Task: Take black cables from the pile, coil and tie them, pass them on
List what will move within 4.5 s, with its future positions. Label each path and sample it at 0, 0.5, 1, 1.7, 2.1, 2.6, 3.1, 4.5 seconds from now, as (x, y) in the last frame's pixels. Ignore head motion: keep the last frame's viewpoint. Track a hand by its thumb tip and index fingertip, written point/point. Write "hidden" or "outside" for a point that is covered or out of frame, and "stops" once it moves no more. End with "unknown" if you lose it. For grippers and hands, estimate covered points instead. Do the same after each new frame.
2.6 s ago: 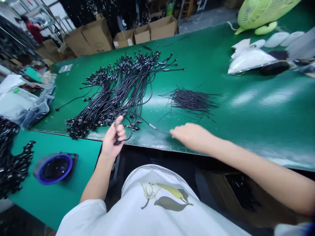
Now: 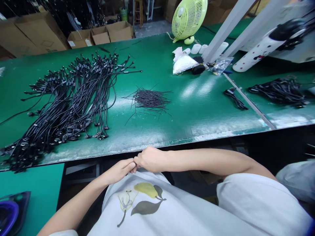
black cable: (135, 164) (119, 139) (121, 135) (120, 156) (126, 154) (118, 135) (118, 133) (126, 137)
thin black twist tie: hidden (140, 107) (136, 130) hidden hidden (120, 138) (119, 138) hidden
left hand: (137, 162)/(135, 173) (120, 143)/(123, 148) (120, 139)/(125, 136) (125, 153)/(123, 157) (127, 158)/(132, 147) (114, 150)/(127, 152) (115, 145)/(118, 142) (129, 138)/(132, 131)
right hand: (139, 163)/(139, 162) (140, 108)/(141, 110) (138, 128)/(139, 130) (124, 157)/(123, 154) (128, 148)/(131, 149) (121, 139)/(125, 144) (122, 136)/(123, 139) (127, 142)/(126, 140)

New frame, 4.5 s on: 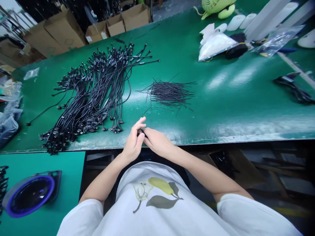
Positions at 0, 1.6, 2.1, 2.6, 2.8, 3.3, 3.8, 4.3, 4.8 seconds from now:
black cable: hidden hidden hidden hidden hidden hidden hidden (105, 108) (98, 118)
right hand: (142, 138)/(141, 136) (172, 116)/(169, 117) (175, 116)/(172, 116) (176, 115)/(174, 117) (176, 115)/(174, 116) (176, 115)/(175, 116) (177, 116)/(174, 116) (176, 114)/(173, 108) (127, 48)/(124, 52)

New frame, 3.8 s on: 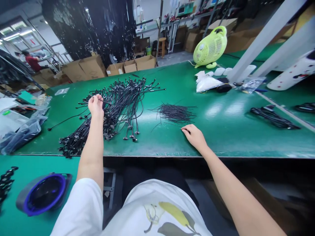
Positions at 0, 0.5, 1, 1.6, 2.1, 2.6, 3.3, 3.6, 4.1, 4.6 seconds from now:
black cable: hidden (133, 113) (125, 121) (148, 134) (126, 133) (149, 143) (149, 144) (151, 142) (155, 151) (156, 153)
left hand: (103, 94)/(103, 96) (133, 115)/(137, 111) (107, 150)/(109, 154) (145, 141)/(149, 140) (110, 133)/(117, 127) (147, 149)/(151, 154) (148, 148)/(152, 152) (154, 150)/(156, 148) (157, 153)/(158, 159) (158, 151)/(159, 157)
right hand: (184, 129)/(181, 130) (183, 127)/(181, 122) (151, 79)/(148, 80) (170, 155)/(168, 159) (174, 132)/(171, 132) (150, 144)/(150, 140) (153, 134)/(150, 139) (145, 136)/(147, 135) (152, 134)/(152, 141) (155, 127)/(154, 136)

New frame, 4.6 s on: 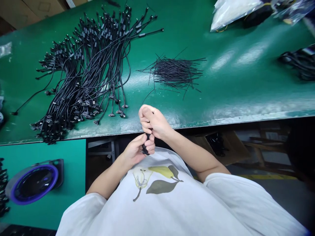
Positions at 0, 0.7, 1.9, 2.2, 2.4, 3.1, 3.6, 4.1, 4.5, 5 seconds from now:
black cable: (147, 138) (158, 142) (148, 124) (150, 116) (144, 114) (146, 134) (137, 119) (138, 132) (147, 115) (162, 119)
thin black twist tie: hidden hidden (192, 76) (156, 110) (141, 118) (139, 120) (137, 121) (143, 118) (148, 116) hidden
left hand: (149, 134)/(152, 139) (158, 144)/(152, 149) (148, 128)/(150, 133) (151, 119)/(153, 114) (143, 118)/(148, 114) (149, 134)/(153, 127) (128, 118)/(139, 115) (127, 116)/(144, 133) (149, 123)/(153, 117) (172, 136)/(168, 118)
right hand: (144, 104)/(144, 115) (161, 146)/(163, 143) (197, 75)/(192, 76) (157, 109)/(157, 112) (149, 124)/(146, 124) (149, 135)/(152, 134) (139, 118)/(144, 126) (144, 131)/(147, 135) (149, 113)/(150, 120) (166, 127)/(163, 124)

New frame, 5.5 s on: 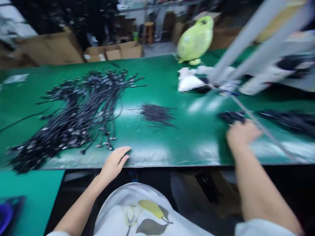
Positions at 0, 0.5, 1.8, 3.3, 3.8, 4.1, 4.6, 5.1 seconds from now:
black cable: hidden hidden (137, 133) (127, 122) (127, 113) (132, 148) (108, 145) (128, 158)
left hand: (125, 158)/(129, 151) (87, 113)/(91, 117) (111, 149)/(114, 148) (87, 140)/(92, 137) (100, 143)/(104, 148) (128, 162)/(134, 159) (82, 152)/(92, 145) (125, 167)/(130, 171)
right hand: (227, 120)/(214, 116) (164, 127)/(159, 122) (187, 137)/(193, 132) (182, 131)/(174, 127) (184, 139)/(182, 141) (138, 158)/(146, 158) (162, 137)/(159, 135) (135, 158)/(137, 159)

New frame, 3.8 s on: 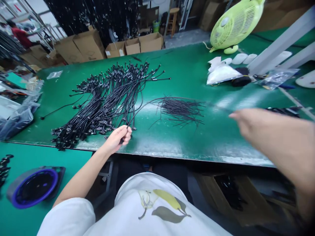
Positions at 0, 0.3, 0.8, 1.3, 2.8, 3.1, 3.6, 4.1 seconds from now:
black cable: (157, 100) (160, 133) (137, 129) (156, 142) (153, 146) (152, 152) (158, 158) (157, 155)
left hand: (129, 127)/(131, 132) (156, 146)/(160, 144) (117, 131)/(124, 127) (154, 149)/(157, 154) (154, 151)/(155, 156) (157, 160)/(159, 158) (157, 162)/(161, 170) (156, 156)/(153, 160)
right hand: (223, 128)/(217, 132) (167, 143)/(174, 144) (193, 126)/(188, 126) (165, 142)/(165, 145) (158, 132)/(152, 135) (154, 135)/(149, 141) (167, 134)/(155, 149) (160, 155)/(159, 153)

